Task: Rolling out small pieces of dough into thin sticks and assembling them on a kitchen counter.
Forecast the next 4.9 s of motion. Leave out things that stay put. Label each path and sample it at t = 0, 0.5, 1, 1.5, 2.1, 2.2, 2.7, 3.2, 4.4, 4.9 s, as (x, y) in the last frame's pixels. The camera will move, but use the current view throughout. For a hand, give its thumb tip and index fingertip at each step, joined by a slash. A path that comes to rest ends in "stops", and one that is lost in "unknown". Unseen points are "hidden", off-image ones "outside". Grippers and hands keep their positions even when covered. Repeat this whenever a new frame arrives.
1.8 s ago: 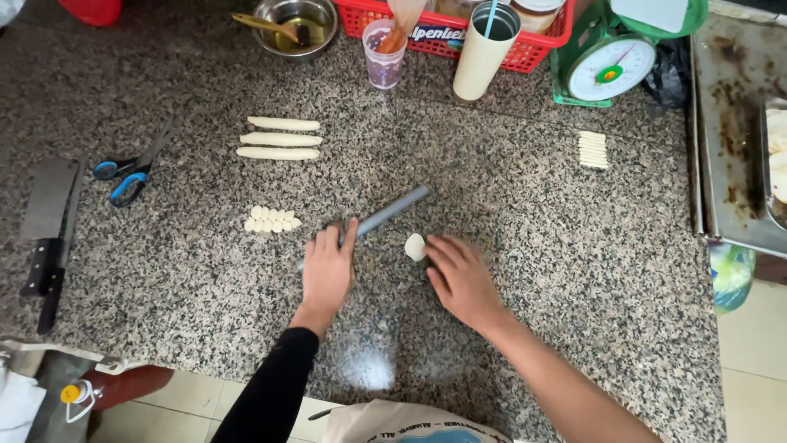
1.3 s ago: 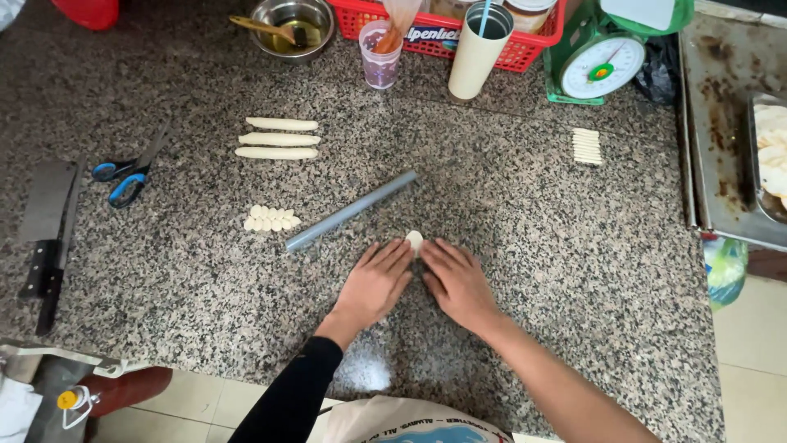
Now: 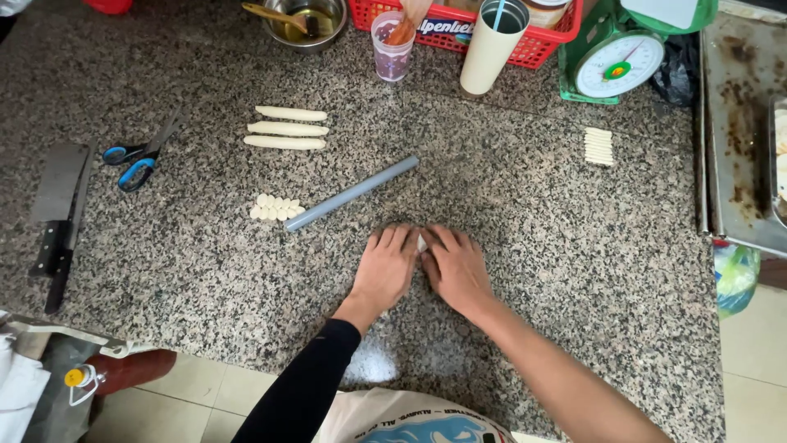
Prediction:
small dough piece: (422, 241) (421, 244) (420, 243) (421, 246) (422, 252) (421, 250) (420, 256) (420, 257) (423, 253) (426, 259)
left hand: (412, 260)/(412, 232) (415, 263)/(413, 238) (414, 270)/(412, 245) (418, 272)/(414, 247) (416, 275)/(413, 252) (417, 279)/(414, 252) (416, 286)/(411, 258) (412, 261)/(413, 253) (413, 270)/(410, 237) (431, 291)/(425, 254)
right hand: (427, 256)/(425, 231) (425, 262)/(426, 240) (425, 267)/(425, 246) (426, 272)/(426, 252) (427, 278)/(428, 253) (426, 282)/(427, 253) (427, 286)/(427, 263) (430, 262)/(429, 250) (430, 270)/(436, 240) (427, 286)/(430, 256)

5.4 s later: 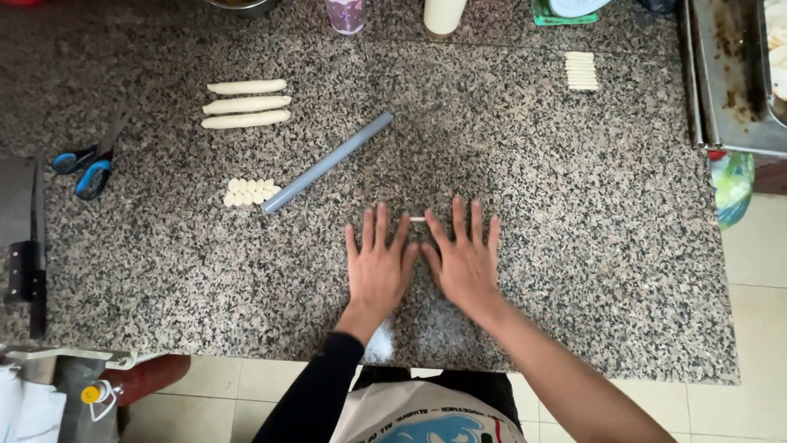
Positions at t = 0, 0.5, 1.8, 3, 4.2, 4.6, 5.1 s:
small dough piece: (417, 219) (419, 225) (419, 213) (417, 226) (578, 107) (572, 100) (574, 101)
left hand: (414, 247)/(406, 213) (423, 258)/(414, 223) (414, 232)/(407, 201) (398, 228)/(398, 223) (553, 114)/(551, 111) (546, 107)/(546, 101) (546, 111)/(550, 104)
right hand: (423, 244)/(428, 210) (421, 257)/(421, 225) (425, 235)/(428, 203) (432, 227)/(435, 222) (584, 117)/(588, 111) stops

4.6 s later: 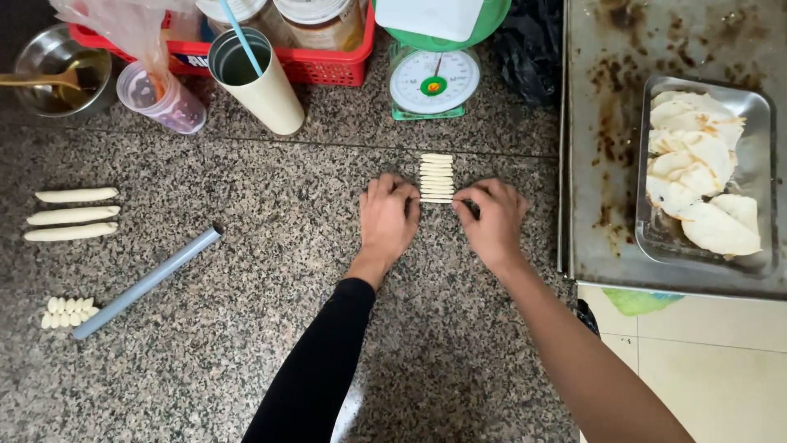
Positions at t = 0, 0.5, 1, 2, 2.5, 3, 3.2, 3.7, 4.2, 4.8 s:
small dough piece: hidden hidden hidden hidden hidden (56, 290) (82, 299) (185, 313) (215, 315) (230, 324)
left hand: (412, 203)/(413, 195) (414, 206)/(418, 198) (346, 269)/(351, 256) (47, 338)/(46, 324) (72, 307)/(73, 302) (45, 302)/(54, 291) (72, 308)/(88, 295) (170, 324)/(178, 317) (198, 331)/(212, 315) (223, 355)/(231, 317)
right hand: (454, 206)/(458, 201) (459, 208)/(461, 204) (452, 250)/(450, 235) (94, 322)/(108, 306) (89, 334)/(76, 304) (79, 315)/(78, 280) (89, 300)/(92, 283) (197, 307)/(197, 300) (272, 304)/(268, 286) (243, 354)/(234, 324)

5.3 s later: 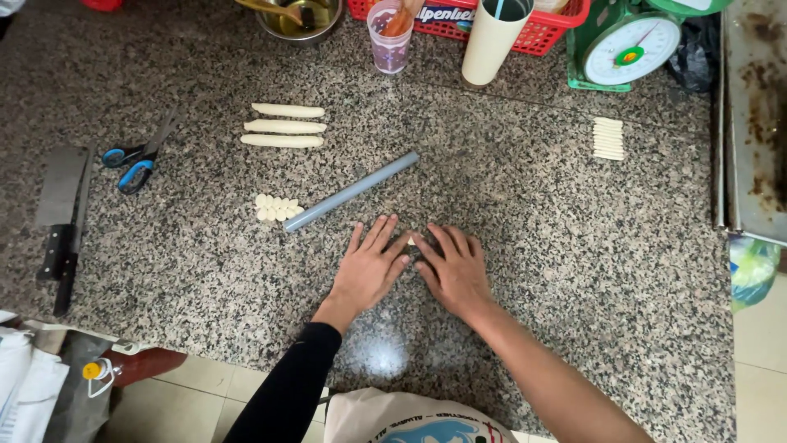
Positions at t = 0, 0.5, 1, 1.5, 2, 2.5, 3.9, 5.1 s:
grey-blue rolling pin: (352, 192) (359, 209) (393, 243) (400, 227) (409, 225) (406, 232) (408, 216) (362, 181)
left hand: (405, 260)/(407, 232) (346, 217)/(344, 204) (393, 251)/(396, 220) (394, 217)/(393, 187) (397, 202)/(383, 167) (394, 241)/(394, 213) (396, 195)/(391, 164) (407, 240)/(407, 214)
right hand: (419, 263)/(417, 234) (441, 229)/(445, 201) (427, 248)/(434, 216) (420, 211)/(423, 184) (429, 195)/(441, 164) (433, 237)/(438, 226) (423, 189)/(438, 160) (422, 242)/(421, 213)

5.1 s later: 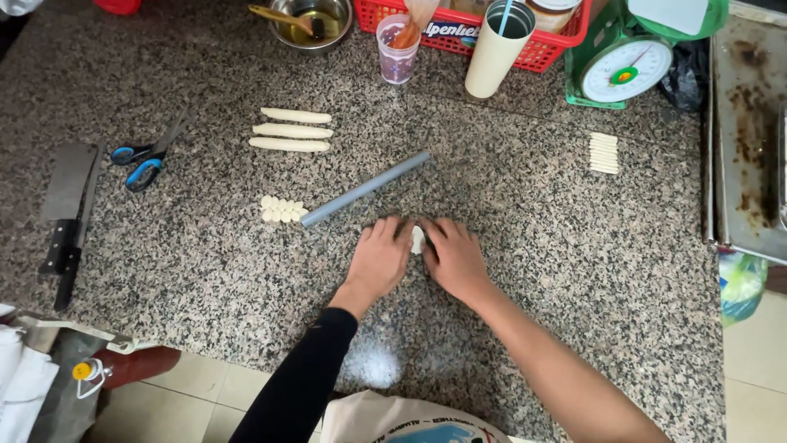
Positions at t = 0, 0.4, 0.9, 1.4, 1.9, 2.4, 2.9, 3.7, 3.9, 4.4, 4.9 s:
left hand: (410, 246)/(410, 219) (413, 257)/(411, 226) (413, 258)/(412, 229) (413, 261)/(410, 235) (416, 265)/(411, 238) (415, 267)/(412, 241) (416, 265)/(411, 244) (415, 277)/(410, 250) (415, 276)/(410, 248) (413, 281)/(408, 250) (408, 258)/(408, 250)
right hand: (425, 248)/(424, 220) (426, 257)/(423, 228) (426, 262)/(424, 235) (425, 267)/(423, 240) (423, 269)/(423, 245) (423, 269)/(423, 243) (422, 266)/(424, 243) (421, 278)/(423, 251) (422, 276)/(423, 254) (422, 281)/(423, 259) (433, 260)/(429, 242)

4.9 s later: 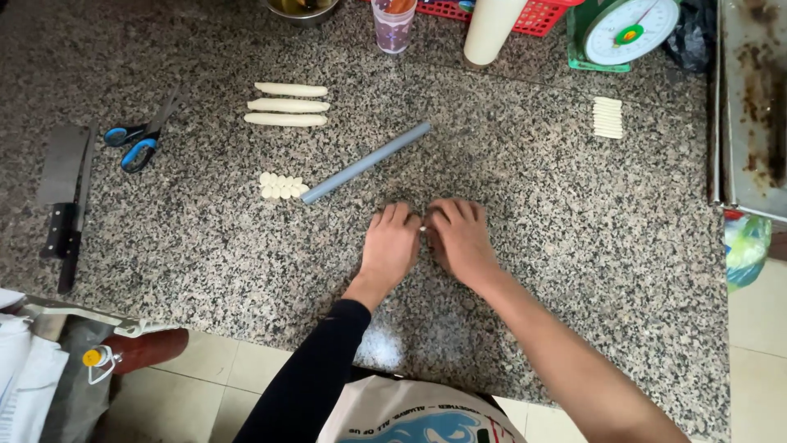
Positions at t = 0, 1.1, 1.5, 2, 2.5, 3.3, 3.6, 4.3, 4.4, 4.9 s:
left hand: (412, 236)/(412, 227) (424, 258)/(420, 224) (419, 274)/(418, 239) (428, 261)/(424, 226) (419, 260)/(419, 226) (427, 252)/(424, 219) (420, 263)/(418, 230) (435, 261)/(429, 227) (432, 244)/(426, 213) (421, 240)/(416, 209)
right hand: (437, 237)/(433, 219) (428, 256)/(435, 223) (436, 277)/(439, 242) (434, 262)/(437, 230) (439, 263)/(445, 228) (437, 256)/(442, 223) (438, 270)/(444, 236) (431, 262)/(437, 230) (432, 246)/(439, 216) (436, 244)/(445, 213)

